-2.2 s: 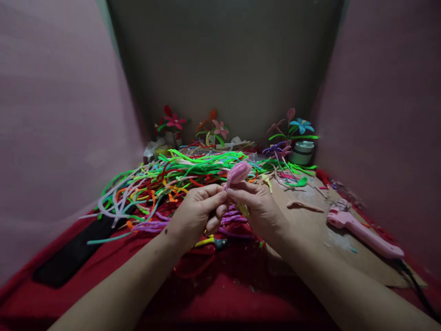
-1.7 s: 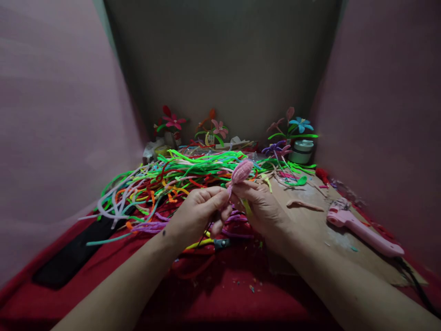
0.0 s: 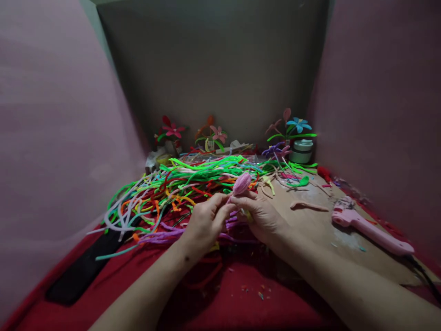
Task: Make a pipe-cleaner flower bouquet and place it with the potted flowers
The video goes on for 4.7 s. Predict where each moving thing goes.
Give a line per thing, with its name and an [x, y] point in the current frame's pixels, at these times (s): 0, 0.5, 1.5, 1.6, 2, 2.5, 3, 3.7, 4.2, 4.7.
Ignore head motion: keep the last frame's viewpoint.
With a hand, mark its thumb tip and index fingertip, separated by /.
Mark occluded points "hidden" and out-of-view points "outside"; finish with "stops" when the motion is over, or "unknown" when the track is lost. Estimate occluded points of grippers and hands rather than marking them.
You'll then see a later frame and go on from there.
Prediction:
pink pipe-cleaner flower bud with stem: [240, 186] [246, 188] [247, 182] [247, 181] [249, 184] [236, 180] [240, 181] [247, 185] [246, 185] [243, 186]
left hand: [234, 206]/[233, 213] [229, 208]/[232, 205] [238, 200]/[240, 204] [238, 199]/[237, 207] [238, 204]/[238, 213] [233, 197]/[232, 208] [236, 205]/[234, 215] [236, 204]/[237, 218] [235, 206]/[238, 213] [241, 207]/[235, 217]

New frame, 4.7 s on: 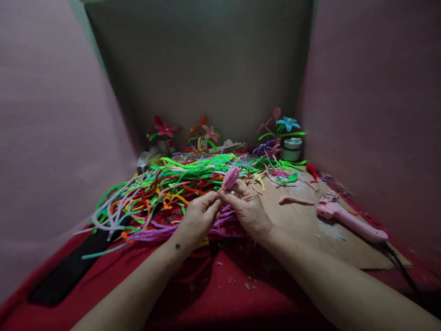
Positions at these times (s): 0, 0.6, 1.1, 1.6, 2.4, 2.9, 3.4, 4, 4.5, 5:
pink pipe-cleaner flower bud with stem: [230, 180] [234, 174] [223, 168] [217, 171] [226, 175] [232, 173] [228, 173] [223, 174] [227, 175] [222, 171]
left hand: [229, 200]/[223, 211] [221, 196]/[223, 202] [220, 189]/[213, 199] unknown
right hand: [222, 192]/[218, 190] [223, 191]/[216, 188] [214, 180]/[213, 182] [218, 195]/[216, 194] [215, 192]/[208, 191] [217, 185]/[215, 189] [219, 186]/[216, 187] [216, 192]/[209, 193] [217, 192]/[210, 191] [217, 191]/[213, 193]

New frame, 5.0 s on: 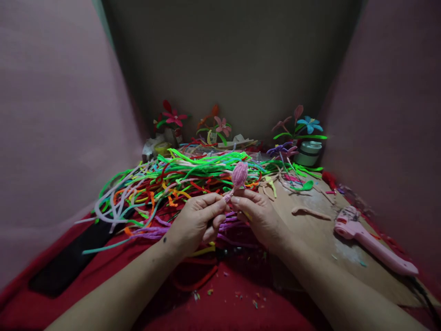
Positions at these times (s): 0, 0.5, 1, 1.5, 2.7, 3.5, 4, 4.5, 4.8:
pink pipe-cleaner flower bud with stem: [238, 177] [242, 179] [245, 182] [246, 186] [243, 179] [247, 178] [254, 173] [251, 173] [250, 175]
small roll of floral tape: [245, 216] [246, 216] hidden hidden hidden hidden [246, 203] stops
left hand: [228, 200]/[227, 212] [230, 202]/[234, 214] [230, 205]/[227, 218] [233, 213]/[232, 218] [229, 203]/[231, 213] [233, 213]/[232, 220] [232, 213]/[240, 211] [235, 213]/[243, 213] [240, 212]/[246, 207]
right hand: [231, 198]/[226, 200] [233, 199]/[229, 200] [230, 201]/[226, 201] [229, 202]/[226, 199] [228, 204]/[221, 200] [236, 193]/[230, 193] [242, 186]/[238, 187] stops

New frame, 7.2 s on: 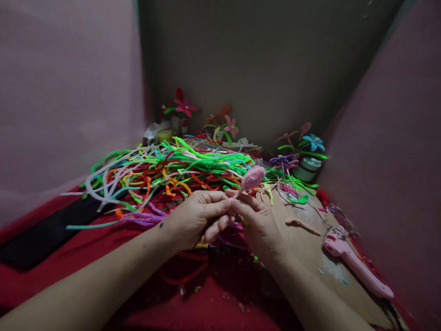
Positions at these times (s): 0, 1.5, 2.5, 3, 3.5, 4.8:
pink pipe-cleaner flower bud with stem: [252, 179] [250, 181] [256, 184] [252, 178] [250, 182] [230, 206]
left hand: [236, 201]/[235, 215] [233, 211]/[232, 210] [236, 205]/[235, 217] [234, 202]/[233, 210] [234, 211]/[230, 215] [211, 239]/[201, 246]
right hand: [233, 202]/[227, 195] [234, 199]/[234, 196] [236, 200]/[233, 199] [235, 201]/[230, 199] [235, 200]/[233, 203] [219, 233]/[215, 246]

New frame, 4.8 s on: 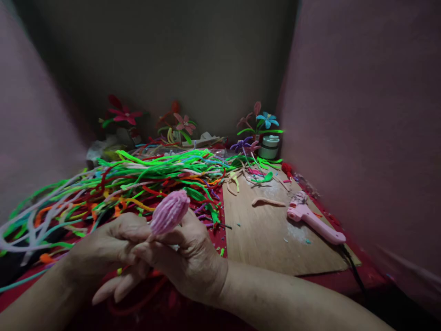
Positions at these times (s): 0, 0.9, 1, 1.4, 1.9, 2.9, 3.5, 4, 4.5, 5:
pink pipe-cleaner flower bud with stem: [169, 213] [193, 179] [190, 177] [199, 183] [188, 181] [190, 179] [181, 178] [194, 178] [189, 180] [199, 180]
left hand: [147, 257]/[143, 267] [175, 215]/[177, 213] [172, 212]/[171, 217] [178, 216]/[181, 221] [170, 209]/[168, 220] [174, 213]/[175, 226] [167, 215]/[168, 222] [174, 211]/[177, 222] [169, 213]/[177, 217] [175, 217]/[180, 217]
right hand: [139, 251]/[144, 266] [165, 206]/[164, 206] [166, 207]/[166, 201] [173, 207]/[178, 210] [170, 211]/[167, 205] [174, 210]/[172, 202] [171, 209]/[166, 200] [176, 203]/[175, 201] [171, 210]/[167, 203] [173, 205]/[174, 202]

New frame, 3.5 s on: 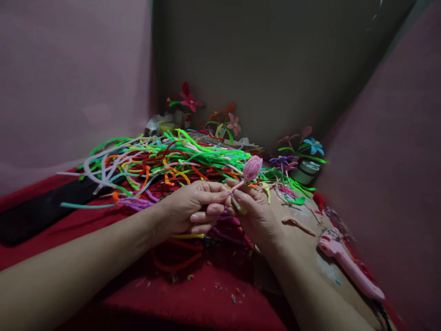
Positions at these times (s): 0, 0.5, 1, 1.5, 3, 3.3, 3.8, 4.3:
pink pipe-cleaner flower bud with stem: [251, 170] [258, 174] [257, 174] [261, 177] [258, 176] [261, 180] [261, 175] [257, 178]
left hand: [230, 197]/[229, 203] [232, 196]/[229, 207] [232, 196]/[236, 202] [227, 202]/[229, 203] [231, 199]/[237, 198] [232, 201]/[230, 208] [232, 201]/[240, 199] [229, 197]/[231, 203]
right hand: [234, 193]/[227, 184] [235, 190]/[232, 188] [233, 194]/[229, 187] [234, 190]/[230, 188] [233, 194]/[225, 187] [234, 194]/[228, 193] [232, 199]/[229, 194] [231, 196]/[226, 189]

